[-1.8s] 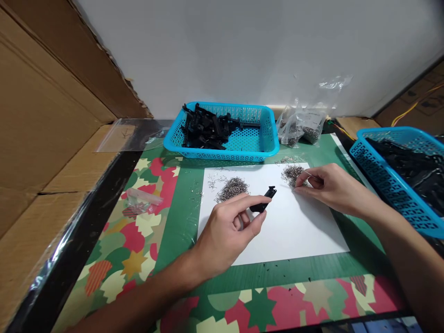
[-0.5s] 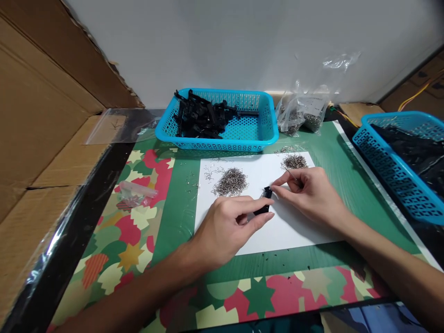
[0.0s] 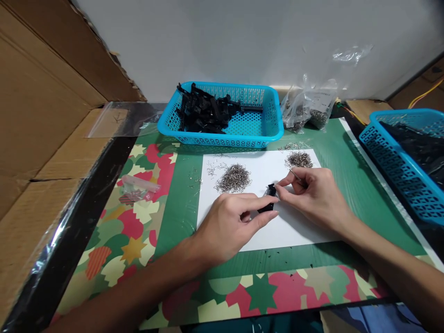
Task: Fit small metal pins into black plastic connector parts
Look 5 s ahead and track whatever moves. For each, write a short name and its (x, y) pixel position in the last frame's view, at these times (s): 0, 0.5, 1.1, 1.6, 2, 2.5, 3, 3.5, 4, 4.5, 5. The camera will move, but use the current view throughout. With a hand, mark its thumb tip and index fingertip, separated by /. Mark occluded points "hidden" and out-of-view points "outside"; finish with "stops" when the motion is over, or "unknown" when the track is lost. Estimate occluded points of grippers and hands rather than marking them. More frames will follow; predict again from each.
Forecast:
black plastic connector: (268, 199) (270, 199) (268, 196) (269, 196) (270, 195) (269, 196) (269, 196) (267, 193) (271, 183) (364, 125) hidden
thin metal rod tool: hidden hidden hidden (302, 164) (304, 159) (291, 168) (287, 172) (289, 172) (305, 151) hidden hidden
left hand: (274, 213)/(279, 201) (274, 214)/(282, 203) (270, 211)/(278, 202) (267, 213)/(277, 204) (266, 209)/(280, 201) (262, 208)/(279, 201) (262, 208)/(276, 199) (261, 203)/(273, 198) (266, 196)/(274, 187) (245, 180)/(250, 154) (252, 221)/(274, 227)
right hand: (281, 188)/(285, 194) (277, 188)/(286, 198) (293, 163)/(283, 174) (310, 140)/(289, 171) (288, 167)/(285, 173) (280, 179)/(278, 187) (279, 182)/(278, 189) (280, 182)/(278, 190) (291, 164)/(283, 169) (386, 119)/(369, 128) (371, 62)/(344, 85)

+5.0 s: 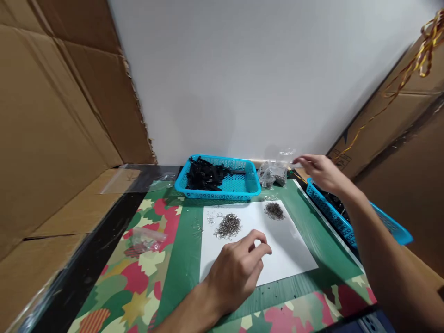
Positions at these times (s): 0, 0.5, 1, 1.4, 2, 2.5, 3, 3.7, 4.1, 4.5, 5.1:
black plastic connector: hidden hidden (239, 189) (260, 228) (262, 222) stops
thin metal rod tool: hidden hidden hidden (279, 234) (281, 218) (280, 221) (280, 222) (283, 223) (281, 233) (292, 209) (288, 212)
left hand: (254, 254)/(270, 257) (255, 261)/(260, 265) (230, 217)/(230, 210) (260, 227)/(256, 232) (261, 233)/(260, 239) (262, 233)/(261, 240) (262, 231)/(261, 239) (264, 234)/(262, 240) (264, 235)/(263, 241) (265, 234)/(263, 241) (263, 235)/(270, 239)
right hand: (299, 162)/(293, 167) (232, 178)/(233, 171) (241, 191)/(242, 189) (264, 229)/(263, 226) (283, 218)/(284, 221) (284, 218)/(284, 223) (283, 220)/(282, 221) (287, 223)/(285, 226) (287, 232)/(286, 235) (284, 214)/(285, 219) (281, 222)/(283, 225)

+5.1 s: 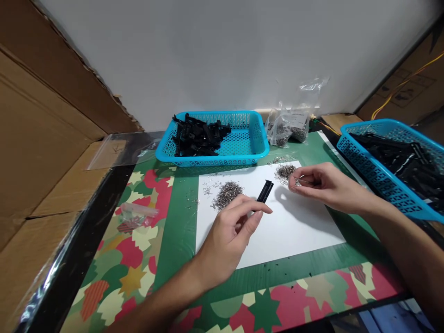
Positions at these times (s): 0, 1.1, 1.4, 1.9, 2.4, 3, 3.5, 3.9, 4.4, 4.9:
black plastic connector: (264, 194) (263, 196) (265, 200) (260, 194) (265, 210) (267, 213) (268, 214) stops
thin metal rod tool: (301, 179) (287, 218) (292, 224) (297, 211) (295, 185) (287, 196) (286, 198) (286, 200) (286, 202) (297, 191)
small metal pin: hidden (266, 213) (266, 217) (266, 213) (281, 194) (276, 202) hidden hidden hidden hidden
left hand: (263, 211)/(273, 215) (264, 210)/(268, 219) (266, 211)/(264, 220) (263, 210)/(265, 218) (268, 216)/(268, 204) (273, 223)/(272, 207) (272, 224)/(272, 208) (273, 224)/(273, 208) (272, 226)/(276, 214) (274, 227)/(275, 212)
right hand: (289, 193)/(293, 194) (279, 214)/(272, 217) (281, 215)/(270, 221) (271, 211)/(268, 215) (278, 197)/(285, 199) (276, 204)/(278, 209) (277, 202)/(279, 206) (275, 201)/(283, 209) (277, 205)/(284, 214) (294, 180)/(276, 193)

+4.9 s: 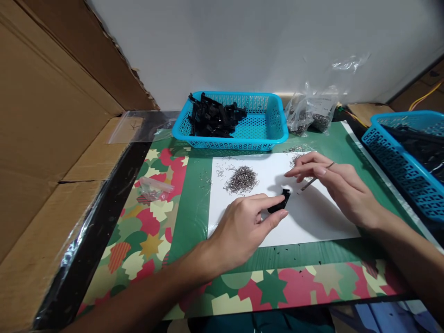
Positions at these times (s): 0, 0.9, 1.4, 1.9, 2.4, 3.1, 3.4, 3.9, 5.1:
black plastic connector: (280, 202) (279, 195) (277, 196) (278, 200) (279, 200) (278, 199) (278, 199) (279, 197) (247, 158)
thin metal rod tool: (316, 178) (318, 157) (303, 169) (300, 176) (293, 181) hidden hidden hidden hidden
left hand: (286, 212)/(286, 198) (282, 202)/(280, 193) (282, 200)/(281, 195) (285, 211)/(279, 198) (286, 214)/(283, 200) (280, 211)/(282, 199) (281, 214)/(283, 201) (284, 207)/(286, 199) (255, 176)/(262, 177)
right hand: (314, 165)/(291, 179) (312, 156)/(309, 162) (299, 167)/(286, 167) (294, 183)/(285, 173) (289, 186)/(284, 180) (289, 185)/(277, 184) (291, 186)/(276, 184) (289, 184)/(276, 177) (265, 177)/(264, 183)

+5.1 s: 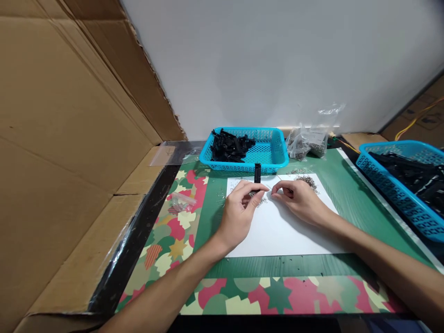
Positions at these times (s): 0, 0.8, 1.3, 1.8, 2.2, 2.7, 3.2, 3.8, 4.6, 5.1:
black plastic connector: (257, 177) (253, 177) (247, 174) (248, 173) (258, 178) (258, 178) (258, 178) (259, 179) (271, 189) (274, 189)
thin metal rod tool: hidden (274, 180) (270, 179) (274, 180) (278, 181) (285, 182) (292, 185) (294, 188) (306, 196) (304, 197)
small metal pin: hidden hidden hidden (261, 185) (268, 188) (268, 191) (269, 192) (270, 193) (276, 202) (275, 203)
left hand: (264, 190)/(269, 192) (264, 190)/(267, 189) (257, 185)/(258, 186) (259, 185)/(260, 186) (268, 190)/(267, 193) (268, 191)/(265, 195) (267, 192)/(266, 195) (270, 194)/(268, 196) (278, 206)/(259, 176) (279, 207)/(273, 180)
right hand: (272, 193)/(272, 199) (268, 192)/(267, 194) (265, 190)/(263, 192) (265, 185)/(263, 189) (268, 186)/(270, 192) (270, 192)/(269, 193) (273, 194)/(271, 195) (275, 196)/(273, 197) (282, 201)/(277, 209) (282, 204)/(278, 213)

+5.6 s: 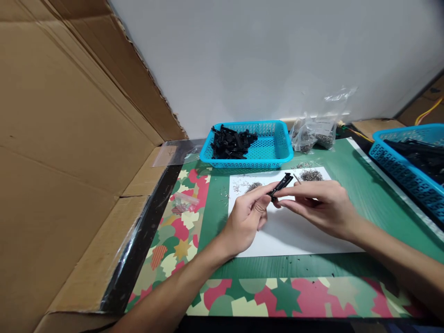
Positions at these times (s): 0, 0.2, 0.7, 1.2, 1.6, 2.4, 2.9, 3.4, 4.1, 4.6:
black plastic connector: (281, 186) (279, 196) (282, 195) (281, 205) (279, 207) (280, 204) (285, 192) (425, 129) hidden hidden
thin metal rod tool: (298, 180) (301, 180) (294, 170) (292, 181) (286, 188) (292, 183) (306, 178) outside hidden hidden
left hand: (272, 194)/(283, 183) (275, 195)/(285, 187) (277, 206)/(274, 197) (280, 214)/(280, 206) (281, 213)/(281, 206) (281, 209)/(279, 205) (274, 200)/(273, 190) (258, 188)/(266, 183) (266, 209)/(278, 207) (251, 194)/(261, 191)
right hand: (282, 199)/(275, 199) (286, 196)/(278, 196) (297, 177)/(288, 149) (283, 196)/(281, 191) (280, 201)/(283, 197) (282, 195)/(286, 193) (292, 187)/(293, 191) (431, 128)/(431, 145) (258, 137)/(258, 139) (239, 150)/(245, 150)

